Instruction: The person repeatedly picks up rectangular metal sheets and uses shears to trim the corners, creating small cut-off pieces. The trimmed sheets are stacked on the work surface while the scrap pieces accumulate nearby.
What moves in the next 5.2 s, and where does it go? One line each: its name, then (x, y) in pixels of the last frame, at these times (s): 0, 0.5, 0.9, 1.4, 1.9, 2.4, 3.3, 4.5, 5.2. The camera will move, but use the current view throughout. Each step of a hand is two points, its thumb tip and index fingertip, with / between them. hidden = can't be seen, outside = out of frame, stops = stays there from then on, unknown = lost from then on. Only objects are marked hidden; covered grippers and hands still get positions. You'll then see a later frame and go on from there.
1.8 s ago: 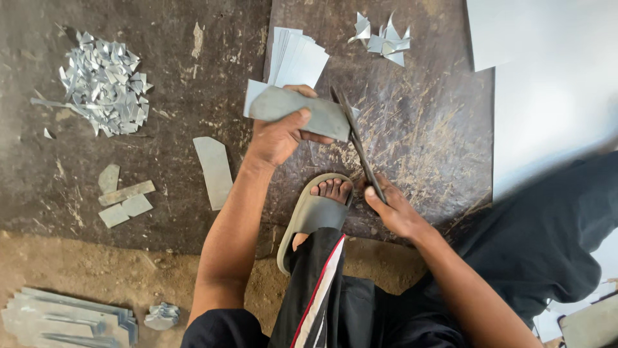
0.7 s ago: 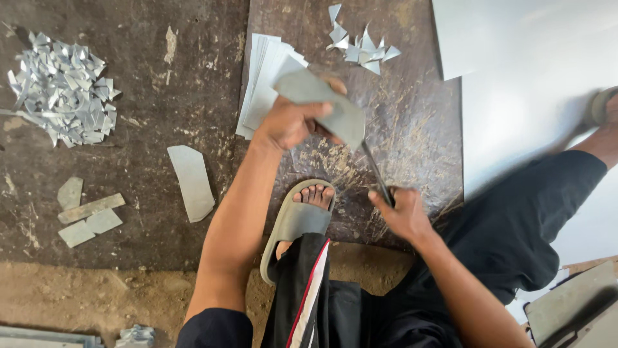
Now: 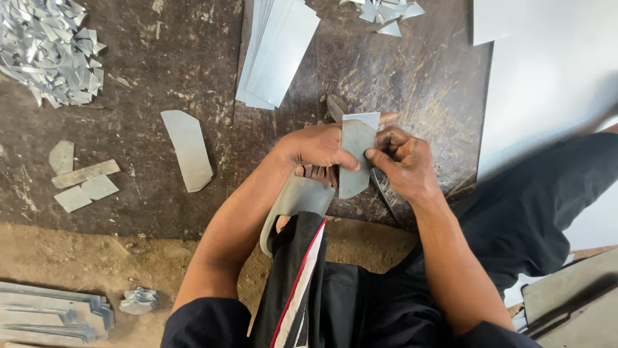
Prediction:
large metal shears: (375, 182) (375, 182) (359, 151) (357, 146) (378, 139) (374, 142) (370, 139) (359, 133) (365, 130)
dull grey metal template: (355, 158) (354, 130) (319, 128) (315, 117) (324, 102) (340, 108) (342, 116) (328, 120) (329, 122)
shiny metal sheet blanks: (357, 150) (357, 125) (320, 123) (317, 110) (328, 97) (344, 103) (347, 111) hidden hidden
left hand: (363, 164)/(380, 135) (358, 116)/(355, 105) (321, 106)/(311, 78) (319, 100)/(302, 73) (326, 94)/(315, 59) (342, 109)/(335, 76) (348, 111)/(342, 78) (342, 120)/(345, 86) (347, 122)/(359, 88)
right hand: (369, 153)/(372, 148) (369, 149)/(376, 144) (378, 199)/(388, 191) (371, 191)/(383, 211) (384, 193)/(377, 188) (376, 184)/(370, 177) (369, 177)/(371, 178) stops

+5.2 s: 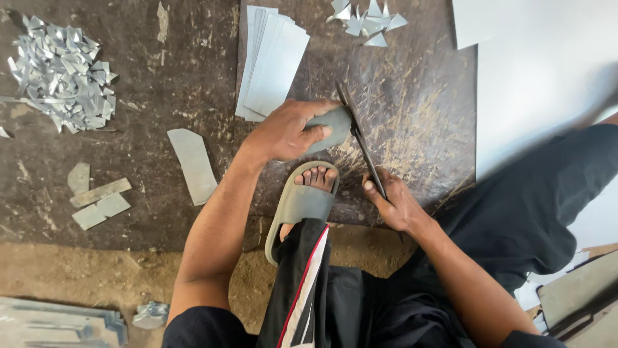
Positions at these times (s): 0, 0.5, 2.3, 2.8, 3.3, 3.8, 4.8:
large metal shears: (358, 137) (393, 82) (368, 149) stops
dull grey metal template: (321, 130) (329, 55) (389, 193) (394, 183) (350, 163) (384, 155) (361, 149)
shiny metal sheet blanks: hidden hidden hidden hidden hidden (169, 186) (200, 167)
shiny metal sheet blanks: (276, 68) (276, 68) (276, 68) (276, 68) (276, 68) (276, 68) (255, 66)
left hand: (337, 130)/(346, 97) (373, 40)/(390, 3) unknown
right hand: (361, 181)/(365, 180) (380, 120)/(390, 154) (389, 168)/(397, 177) (389, 166)/(366, 151) (352, 171)/(346, 166) (386, 163)/(386, 161) (361, 156)/(356, 151)

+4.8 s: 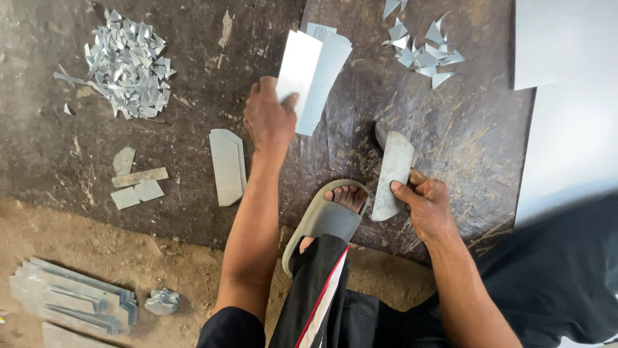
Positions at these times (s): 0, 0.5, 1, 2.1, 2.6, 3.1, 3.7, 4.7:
dull grey metal template: (393, 176) (391, 164) (401, 167) (406, 169) (437, 136) (434, 136) (437, 141) (393, 170)
shiny metal sheet blanks: (298, 77) (340, 130) (373, 146) (400, 161) (435, 135) (430, 134) (434, 138) (383, 168)
left hand: (301, 87)/(276, 70) (338, 140)/(342, 138) (355, 153)/(357, 160) (402, 198)/(396, 177) (426, 129)/(448, 112) (416, 121)/(429, 112) (409, 140)/(418, 131) (368, 169)/(365, 152)
right hand: (392, 183)/(387, 177) (393, 176)/(391, 172) (401, 174)/(399, 164) (405, 176)/(402, 167) (450, 147)/(447, 147) (447, 159)/(463, 162) (457, 159)/(457, 157) (418, 196)/(440, 169)

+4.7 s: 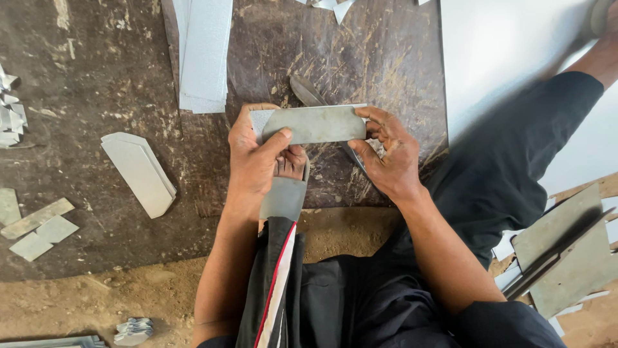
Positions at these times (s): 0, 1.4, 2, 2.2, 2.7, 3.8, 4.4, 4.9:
large metal shears: (343, 145) (343, 145) (343, 145) (343, 145) (343, 145) (342, 141) (328, 114) (320, 122)
dull grey metal template: (314, 125) (321, 133) (302, 131) (295, 130) (286, 131) (251, 123) (233, 86) (242, 87)
shiny metal sheet blanks: (307, 124) (327, 131) (304, 130) (298, 128) (283, 130) (248, 122) (229, 86) (239, 87)
left hand: (287, 130)/(278, 112) (294, 155)/(297, 110) (298, 155)/(287, 90) (304, 139)/(303, 101) (301, 135)/(293, 107) (261, 121)/(248, 94) (243, 85)/(226, 53) (251, 88)/(236, 59)
right hand: (347, 144)/(360, 110) (364, 139)/(363, 134) (348, 137)/(344, 129) (339, 137)/(335, 129) (322, 158)/(328, 104) (349, 192)/(364, 196) (346, 175)/(343, 169) (336, 177)/(330, 163)

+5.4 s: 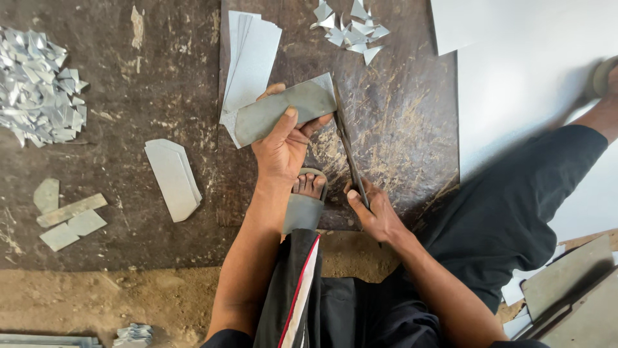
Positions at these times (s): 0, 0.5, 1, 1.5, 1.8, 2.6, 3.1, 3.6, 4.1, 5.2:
large metal shears: (346, 140) (340, 145) (337, 146) (327, 144) (331, 141) (344, 131) (355, 166) (367, 196) (347, 158) (367, 151)
dull grey metal template: (284, 112) (278, 118) (272, 113) (255, 99) (268, 108) (288, 95) (308, 117) (360, 152) (295, 145) (300, 128)
shiny metal sheet blanks: (280, 110) (274, 116) (268, 112) (254, 96) (260, 106) (286, 95) (303, 110) (362, 146) (295, 139) (302, 122)
left hand: (293, 110)/(282, 85) (288, 112)/(277, 86) (285, 110)/(275, 82) (275, 95)/(272, 65) (283, 106)/(279, 74) (309, 91)/(311, 60) (326, 125)/(341, 90) (359, 151)/(359, 119) (299, 124)/(299, 112) (302, 114)/(292, 87)
right hand: (349, 190)/(349, 192) (346, 190)/(347, 183) (342, 191)/(343, 188) (337, 188)/(338, 185) (341, 190)/(336, 182) (343, 179)/(341, 173) (356, 185)/(375, 178) (369, 150)/(372, 150) (360, 203)/(377, 191) (369, 199)/(363, 192)

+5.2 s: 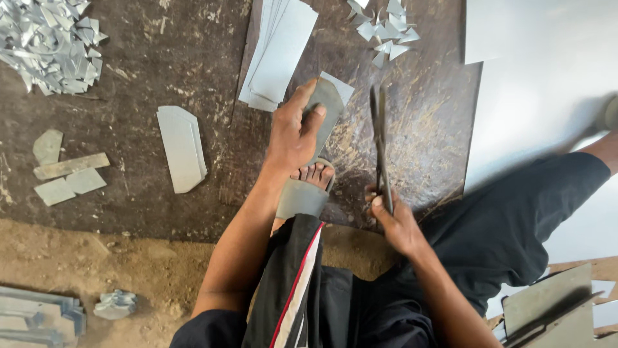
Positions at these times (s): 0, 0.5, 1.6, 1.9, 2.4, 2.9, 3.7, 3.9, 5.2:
large metal shears: (380, 150) (367, 150) (365, 148) (364, 145) (365, 148) (358, 147) (371, 132) (391, 82) hidden
dull grey metal template: (320, 116) (335, 117) (338, 131) (338, 129) (332, 136) (319, 131) (322, 117) (337, 49) (339, 149)
shiny metal sheet blanks: (323, 110) (339, 112) (341, 126) (341, 125) (333, 133) (319, 131) (322, 117) (337, 49) (317, 134)
left hand: (325, 102)/(319, 73) (338, 111)/(337, 84) (342, 123)/(341, 95) (345, 122)/(344, 93) (339, 131)/(342, 104) (327, 130)/(341, 104) (351, 112)/(367, 89) (383, 50)/(402, 26) (318, 122)/(321, 109)
right hand: (373, 197)/(368, 190) (365, 196)/(358, 186) (364, 191)/(356, 193) (362, 190)/(357, 187) (362, 193)/(356, 183) (355, 192)/(355, 187) (360, 172)/(359, 172) (370, 120)/(383, 147) (353, 151)/(362, 155)

